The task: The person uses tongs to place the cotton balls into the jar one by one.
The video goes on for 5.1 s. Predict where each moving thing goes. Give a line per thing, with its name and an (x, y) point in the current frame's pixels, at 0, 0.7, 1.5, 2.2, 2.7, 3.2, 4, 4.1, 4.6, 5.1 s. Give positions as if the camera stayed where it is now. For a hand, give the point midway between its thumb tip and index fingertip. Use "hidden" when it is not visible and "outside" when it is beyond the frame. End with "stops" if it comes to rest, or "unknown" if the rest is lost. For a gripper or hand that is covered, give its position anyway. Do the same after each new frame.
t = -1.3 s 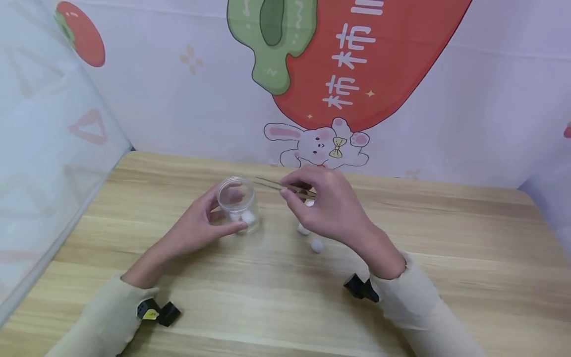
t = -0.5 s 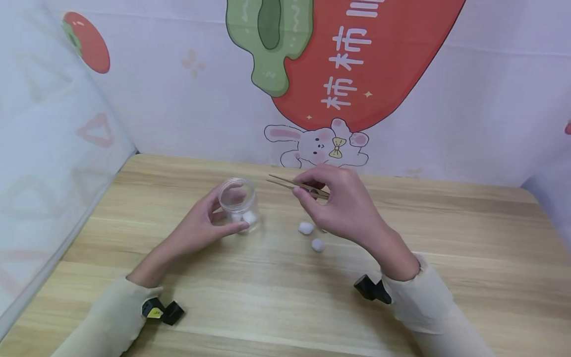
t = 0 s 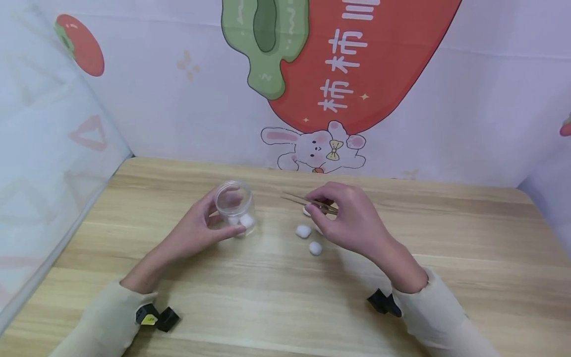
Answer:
metal tweezers: (309, 202) (330, 227) (346, 243) (345, 250) (345, 251) (337, 253) (335, 253) (335, 253) (337, 247) (337, 240)
white cotton ball: (315, 248) (315, 248) (315, 248) (315, 248) (315, 248) (311, 250) (310, 251) (310, 251) (311, 245) (309, 235)
right hand: (305, 207) (326, 232) (344, 248) (343, 255) (342, 257) (335, 259) (333, 258) (333, 258) (336, 253) (335, 244)

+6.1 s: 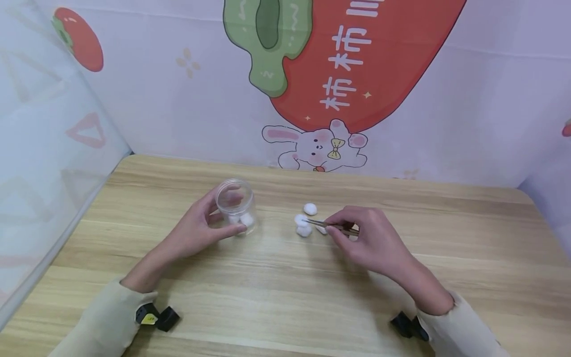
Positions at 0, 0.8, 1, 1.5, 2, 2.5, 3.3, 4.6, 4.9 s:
metal tweezers: (330, 226) (322, 211) (320, 211) (312, 209) (305, 205) (296, 202) (281, 195) (275, 197) (273, 199)
white cotton ball: (302, 220) (291, 205) (289, 204) (280, 202) (273, 200) (264, 196) (249, 190) (245, 193) (244, 194)
right hand: (327, 231) (316, 217) (315, 215) (306, 214) (300, 211) (292, 207) (276, 201) (269, 204) (268, 204)

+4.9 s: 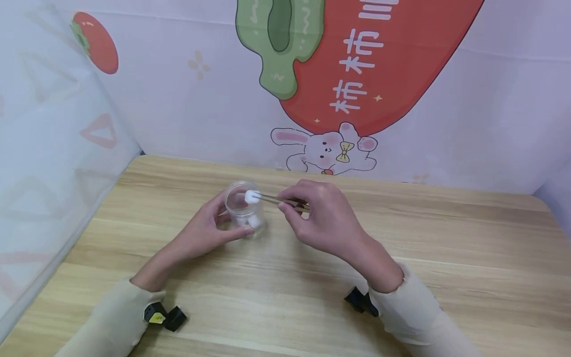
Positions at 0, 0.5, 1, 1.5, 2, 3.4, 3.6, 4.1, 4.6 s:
metal tweezers: (282, 201) (285, 202) (303, 206) (323, 212) (339, 210) (358, 236) stops
white cotton ball: (252, 196) (256, 222) stops
right hand: (277, 207) (283, 207) (301, 211) (320, 217) (335, 215) (357, 240) stops

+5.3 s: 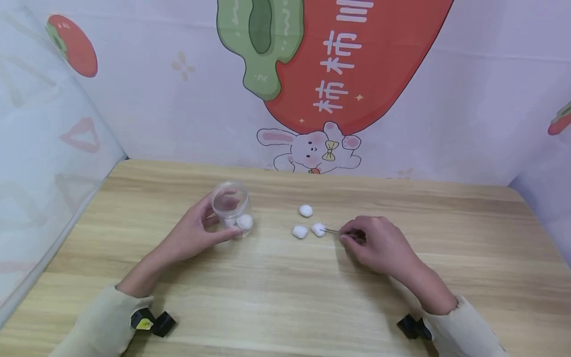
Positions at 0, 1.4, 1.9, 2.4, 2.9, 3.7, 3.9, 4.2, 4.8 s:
metal tweezers: (344, 233) (344, 232) (344, 231) (343, 225) (340, 222) (333, 219) (329, 219) (324, 216) (313, 212)
white cotton ball: (319, 230) (318, 228) (317, 226) (316, 219) (312, 214) (302, 212) (299, 211) (292, 209) (281, 205)
right hand: (342, 239) (342, 237) (342, 235) (342, 230) (339, 226) (329, 223) (326, 222) (319, 220) (309, 216)

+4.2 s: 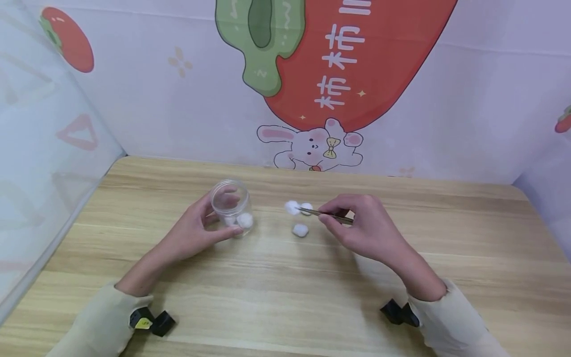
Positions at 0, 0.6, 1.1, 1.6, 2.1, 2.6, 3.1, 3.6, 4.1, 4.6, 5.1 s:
metal tweezers: (325, 215) (314, 211) (304, 205) (294, 201) (285, 198) (275, 197) (274, 195) (271, 197) (269, 198) (274, 197) (297, 209)
white cotton ball: (293, 207) (281, 204) (270, 197) (260, 194) (252, 191) (242, 192) (241, 191) (239, 193) (237, 194) (231, 219) (231, 219)
right hand: (319, 219) (309, 215) (298, 209) (289, 204) (280, 202) (272, 202) (270, 199) (268, 201) (267, 202) (271, 202) (295, 214)

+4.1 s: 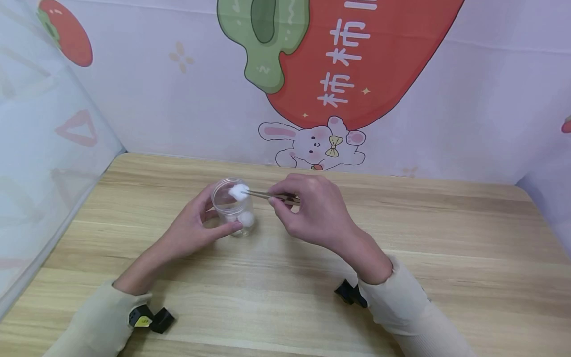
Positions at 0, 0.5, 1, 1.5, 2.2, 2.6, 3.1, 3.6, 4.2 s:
metal tweezers: (270, 196) (276, 196) (299, 208) (322, 222) (334, 230) (332, 231) (328, 232) stops
white cotton ball: (238, 192) (232, 218) stops
right hand: (268, 201) (273, 201) (297, 214) (320, 227) (331, 235) (330, 236) (327, 236) stops

